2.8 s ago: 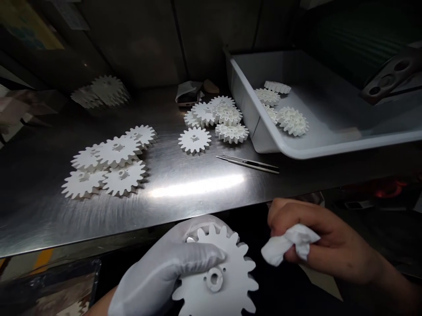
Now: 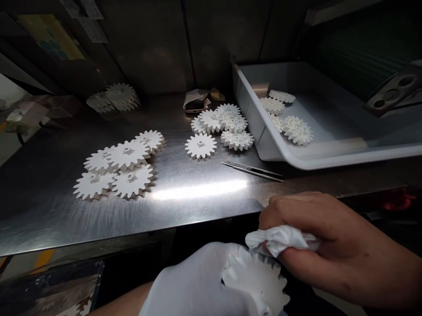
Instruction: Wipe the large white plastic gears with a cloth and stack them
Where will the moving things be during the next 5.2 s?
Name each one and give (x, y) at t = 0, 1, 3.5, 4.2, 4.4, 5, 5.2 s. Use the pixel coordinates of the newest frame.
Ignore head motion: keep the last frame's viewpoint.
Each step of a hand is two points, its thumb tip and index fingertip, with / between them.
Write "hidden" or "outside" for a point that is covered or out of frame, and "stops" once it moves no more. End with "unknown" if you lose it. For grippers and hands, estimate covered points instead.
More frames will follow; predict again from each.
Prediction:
white cloth: (278, 240) (272, 269) (287, 224) (281, 226) (253, 241) (251, 189) (252, 189)
large white plastic gear: (254, 290) (232, 309) hidden (241, 293) (243, 286) (123, 131) (133, 133)
left hand: (271, 311)/(270, 309) (242, 301)/(241, 288) unknown
right hand: (286, 247)/(278, 256) (282, 273)/(256, 261) (280, 231)/(274, 221) (275, 235)/(267, 219) (260, 232)/(240, 225) (254, 195)/(248, 183) (257, 194)/(250, 182)

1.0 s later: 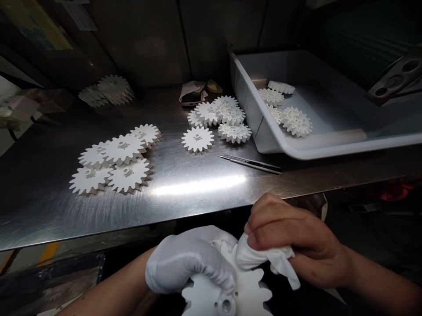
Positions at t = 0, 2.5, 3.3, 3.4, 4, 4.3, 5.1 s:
white cloth: (265, 257) (282, 214) (275, 215) (247, 231) (247, 181) (248, 181) (261, 179)
large white plastic gear: (226, 297) hidden (236, 281) (237, 274) (115, 125) (126, 127) (141, 122)
large white plastic gear: (198, 139) (198, 139) (198, 139) (198, 139) (198, 139) (198, 139) (197, 153)
right hand: (274, 262)/(249, 250) (275, 222)/(270, 212) (269, 225)/(260, 209) (254, 223)/(234, 215) (250, 187)/(243, 175) (253, 186)/(246, 174) (256, 186)/(251, 177)

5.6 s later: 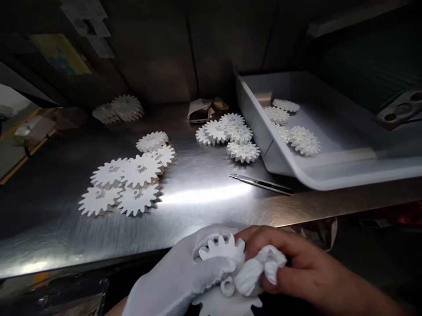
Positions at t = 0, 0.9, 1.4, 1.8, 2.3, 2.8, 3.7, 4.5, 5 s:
white cloth: (260, 268) (281, 276) (302, 292) (309, 255) (300, 249) (313, 261) (317, 245) (311, 255) (292, 291)
large white plastic gear: (215, 199) (238, 297) (244, 313) (237, 294) (238, 280) outside (246, 297) outside outside
right hand: (264, 278)/(252, 261) (285, 283)/(260, 263) (302, 294)/(279, 274) (301, 259)/(288, 245) (295, 261)/(283, 246) (308, 263)/(293, 249) (316, 255)/(302, 242) (304, 270)/(291, 261) (295, 283)/(273, 283)

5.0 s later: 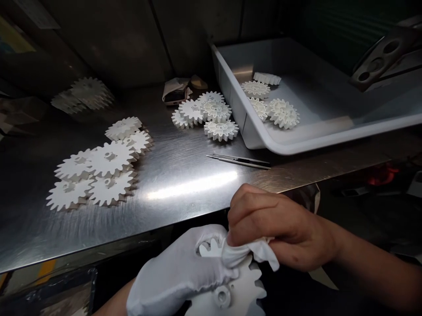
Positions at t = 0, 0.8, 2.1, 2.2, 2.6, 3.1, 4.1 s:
white cloth: (249, 253) (257, 221) (258, 227) (255, 234) (263, 230) (257, 210) (262, 225)
large white plastic gear: (217, 284) (216, 288) (210, 279) (210, 279) (213, 283) (209, 271) (218, 289)
right hand: (252, 245)/(232, 248) (256, 226)/(241, 227) (258, 232)/(241, 221) (258, 238)/(240, 226) (262, 236)/(246, 231) (252, 215)/(245, 215) (260, 234)/(249, 226)

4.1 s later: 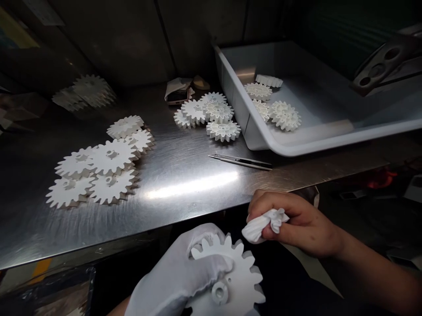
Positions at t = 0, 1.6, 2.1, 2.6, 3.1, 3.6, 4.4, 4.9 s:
white cloth: (264, 225) (260, 223) (257, 228) (265, 228) (259, 240) (251, 240) (254, 227) (267, 226)
large white plastic gear: (221, 288) (218, 291) (214, 287) (207, 259) (198, 250) (208, 247) (223, 281) (230, 287)
left hand: (232, 257)/(224, 259) (230, 268)/(217, 260) (226, 254)/(211, 257) (213, 225)/(209, 232) (201, 217)/(192, 230) (208, 219)/(207, 222) (234, 257)/(232, 248) (247, 258)/(235, 258)
right hand: (263, 234)/(252, 226) (262, 226)/(244, 221) (264, 233)/(245, 230) (266, 235)/(246, 223) (259, 244)/(244, 230) (253, 242)/(235, 233) (256, 229)/(247, 225) (260, 235)/(252, 224)

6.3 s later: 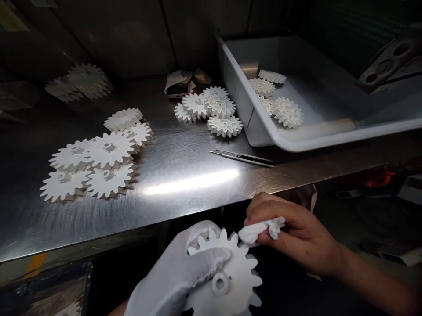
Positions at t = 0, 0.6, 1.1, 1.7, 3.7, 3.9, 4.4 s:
white cloth: (261, 231) (254, 240) (268, 217) (260, 181) (265, 183) (259, 196) (275, 202)
large white plastic gear: hidden (215, 280) (203, 258) (117, 153) (144, 116) stops
large white plastic gear: (194, 104) (194, 104) (194, 104) (194, 104) (194, 116) (221, 201) (223, 264)
right hand: (257, 234)/(245, 231) (253, 241)/(236, 240) (259, 224)/(253, 215) (254, 185)/(251, 178) (263, 188)/(255, 184) (259, 201)/(250, 196) (271, 209)/(262, 202)

